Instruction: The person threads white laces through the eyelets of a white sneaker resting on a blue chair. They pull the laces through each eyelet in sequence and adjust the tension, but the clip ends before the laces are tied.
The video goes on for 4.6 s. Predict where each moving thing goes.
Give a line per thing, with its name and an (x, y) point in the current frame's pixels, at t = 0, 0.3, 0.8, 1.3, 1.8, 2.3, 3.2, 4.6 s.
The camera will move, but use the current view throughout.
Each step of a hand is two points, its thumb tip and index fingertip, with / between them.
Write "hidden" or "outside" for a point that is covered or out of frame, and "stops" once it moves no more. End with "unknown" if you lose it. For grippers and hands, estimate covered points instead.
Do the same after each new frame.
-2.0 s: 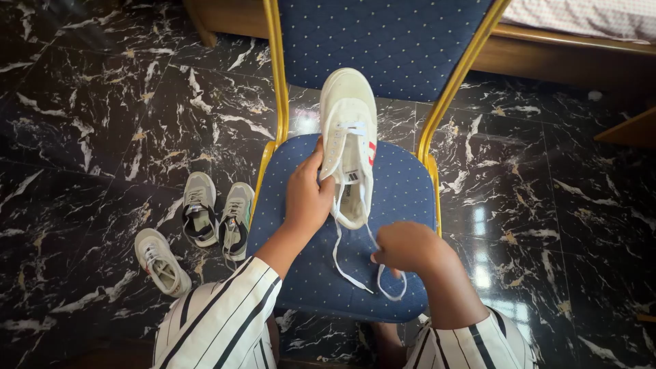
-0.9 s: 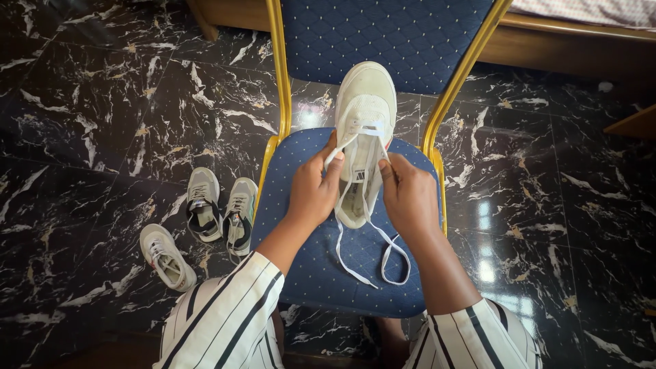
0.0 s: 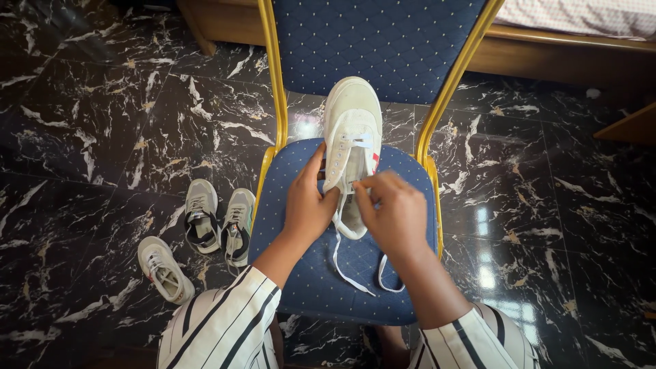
white shoelace: (354, 217) (344, 215) (357, 215) (364, 219) (370, 218) (369, 219) (369, 224) (377, 225)
right hand: (356, 186)/(364, 187) (347, 191)/(353, 191) (361, 201)/(367, 200) (371, 229)/(374, 230) (361, 211)/(360, 218) (365, 206)/(377, 206) (364, 208)/(371, 202) (396, 243)/(412, 245)

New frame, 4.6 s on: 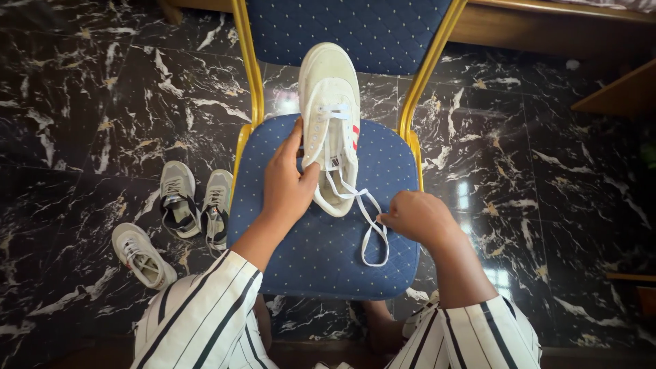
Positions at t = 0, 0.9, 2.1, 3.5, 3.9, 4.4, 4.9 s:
white sneaker with red stripes: (329, 128) (329, 127) (329, 132) (329, 159) (330, 193) stops
white shoelace: (363, 203) (359, 203) (358, 196) (348, 210) (346, 230) (347, 227) (341, 220)
left hand: (314, 161)/(301, 115) (313, 162)/(298, 117) (315, 165)/(296, 119) (327, 159)/(307, 134) (344, 183)/(341, 179) (342, 178)/(338, 175) (325, 161)/(316, 162)
right hand: (382, 221)/(398, 221) (358, 201)/(364, 196) (345, 172)/(339, 167) (351, 163)/(352, 152) (351, 182)/(350, 172) (352, 185)/(345, 170) (337, 195)/(358, 176)

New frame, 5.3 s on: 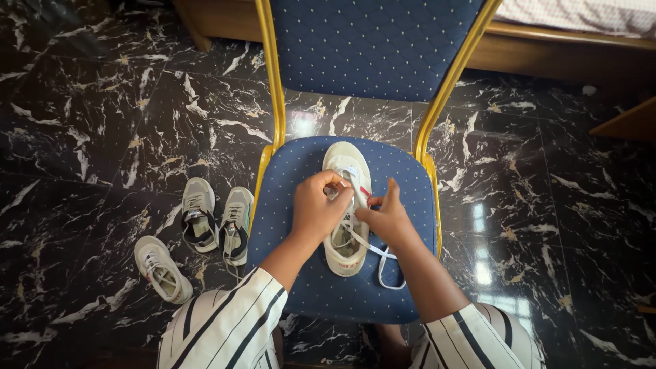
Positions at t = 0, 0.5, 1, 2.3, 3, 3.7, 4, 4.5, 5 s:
white sneaker with red stripes: (346, 208) (362, 178) (368, 151) (361, 155) (357, 154) (352, 155) stops
white shoelace: (364, 241) (370, 231) (376, 227) (374, 222) (376, 227) (374, 231) (374, 231) (380, 237) (381, 240)
left hand: (349, 188)/(344, 187) (355, 194)/(356, 189) (357, 185)/(354, 181) (350, 181)/(348, 180) (351, 175)/(343, 173) (349, 169)/(343, 168) (348, 169)/(344, 166) (342, 166)/(341, 160) (346, 162)/(344, 161)
right hand: (361, 213)/(390, 180) (376, 205)/(383, 170) (372, 195)/(397, 144) (371, 197)/(380, 150) (365, 198)/(378, 149) (361, 198)/(374, 149) stops

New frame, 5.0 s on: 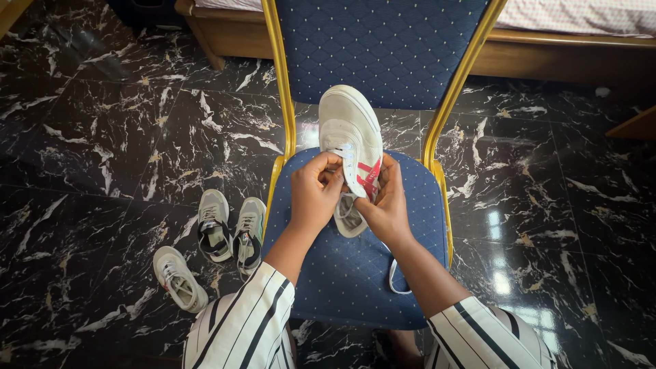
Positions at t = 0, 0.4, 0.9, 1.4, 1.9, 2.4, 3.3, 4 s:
white shoelace: (383, 242) (373, 231) (371, 227) (371, 223) (377, 225) (375, 222) (376, 224) (376, 218)
left hand: (347, 166)/(345, 166) (349, 171)/(352, 169) (355, 173)/(355, 169) (355, 172)/(358, 165) (358, 174)/(359, 165) (354, 174)/(353, 160) (358, 178)/(358, 166) (357, 177)/(344, 154)
right hand: (360, 200)/(373, 153) (360, 184)/(374, 155) (370, 178)/(378, 156) (371, 177)/(373, 163) (366, 176)/(367, 166) (412, 158)/(411, 157) (371, 181)/(379, 167) (414, 174)/(415, 174)

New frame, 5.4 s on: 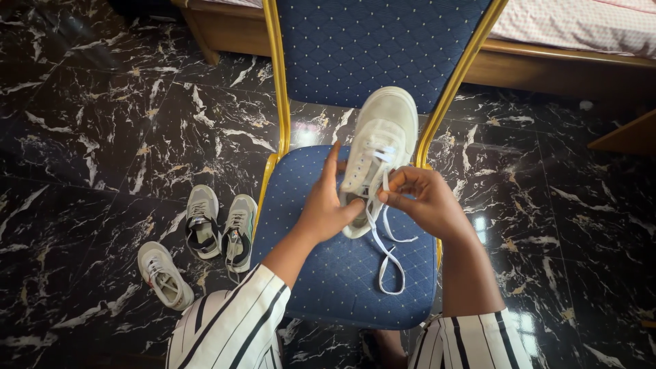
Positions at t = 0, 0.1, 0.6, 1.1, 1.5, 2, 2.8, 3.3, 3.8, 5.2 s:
white sneaker with red stripes: (377, 160) (380, 159) (380, 160) (353, 153) (350, 151) (343, 144) (345, 149) (354, 155) (359, 159) (369, 167)
white shoelace: (379, 215) (380, 216) (382, 217) (373, 212) (370, 207) (365, 206) (366, 207) (374, 202) (383, 197) (384, 199)
left hand: (361, 201)/(335, 141) (364, 201)/(341, 143) (361, 181)/(354, 162) (335, 167)/(330, 153) (333, 168)/(327, 153) (325, 162)/(319, 148) (325, 163)/(321, 152) (335, 168)/(330, 156) (344, 177)/(336, 164) (356, 184)/(343, 170)
right hand: (380, 198)/(386, 196) (380, 196)/(389, 194) (379, 194)/(385, 191) (396, 182)/(396, 184) (407, 173)/(404, 180) (394, 205)/(397, 179) (401, 221)/(405, 216) (425, 191)/(415, 177) (419, 177)/(419, 165) (400, 162)/(409, 145)

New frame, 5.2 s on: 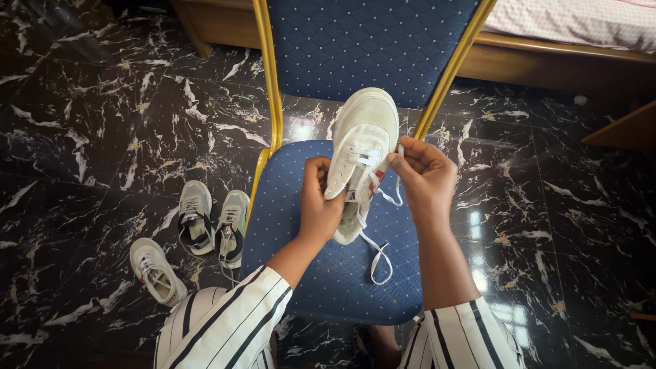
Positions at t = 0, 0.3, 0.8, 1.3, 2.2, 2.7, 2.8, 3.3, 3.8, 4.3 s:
white sneaker with red stripes: (361, 162) (362, 161) (365, 158) (365, 159) (366, 158) (367, 158) (368, 157) (373, 156) (374, 155) (381, 155)
white shoelace: (376, 195) (376, 195) (381, 190) (382, 190) (381, 191) (365, 209) (364, 209) (368, 235) stops
left hand: (347, 179)/(335, 165) (338, 183)/(335, 164) (342, 183)/(340, 161) (343, 188)/(336, 183) (344, 189)/(343, 184) (345, 190)/(345, 184) (346, 190)/(346, 180) (352, 195)/(357, 184) (353, 194)/(360, 182) (356, 197)/(360, 191)
right hand: (392, 157)/(401, 140) (394, 159)/(403, 141) (398, 156)/(409, 138) (399, 156)/(408, 138) (400, 160)/(403, 152) (375, 177)/(375, 170) (376, 179)/(377, 171) (369, 184)/(371, 179) (367, 181)/(372, 178) (370, 176)/(374, 178)

